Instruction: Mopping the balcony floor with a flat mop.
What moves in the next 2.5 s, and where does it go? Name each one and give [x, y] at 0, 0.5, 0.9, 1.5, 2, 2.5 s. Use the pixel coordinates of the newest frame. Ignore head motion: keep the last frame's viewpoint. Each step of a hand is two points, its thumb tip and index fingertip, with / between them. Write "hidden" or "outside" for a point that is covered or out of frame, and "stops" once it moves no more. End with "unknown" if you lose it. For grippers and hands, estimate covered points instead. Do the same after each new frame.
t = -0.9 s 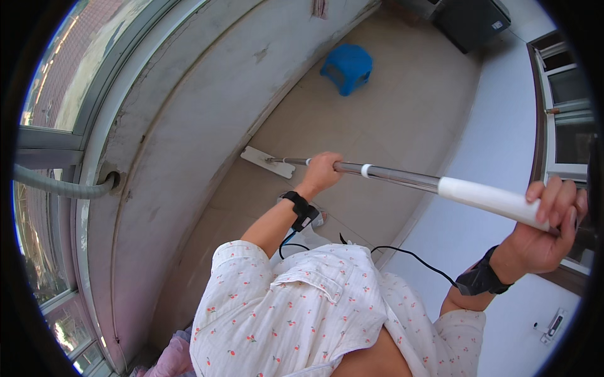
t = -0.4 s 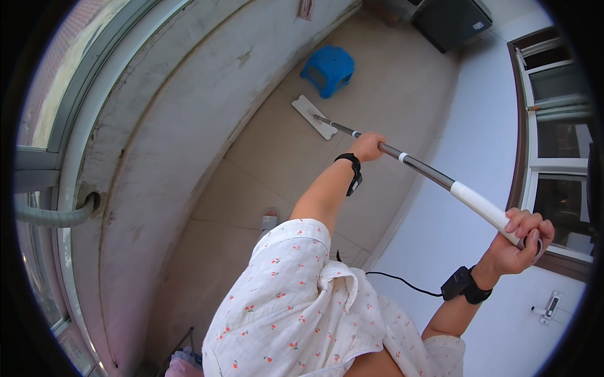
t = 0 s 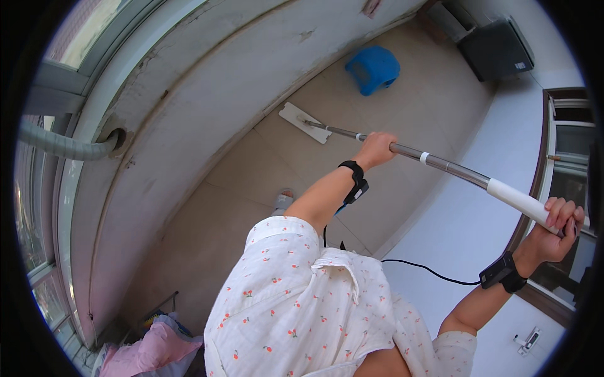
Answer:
white flat mop with metal pole: [413, 154] [349, 167] [287, 186] [359, 185] [296, 208] [477, 238]
left hand: [394, 148]/[392, 146] [342, 162]/[334, 162] [282, 186]/[277, 186] [349, 183]/[346, 182] [275, 209]/[270, 205] [421, 213]/[407, 206]

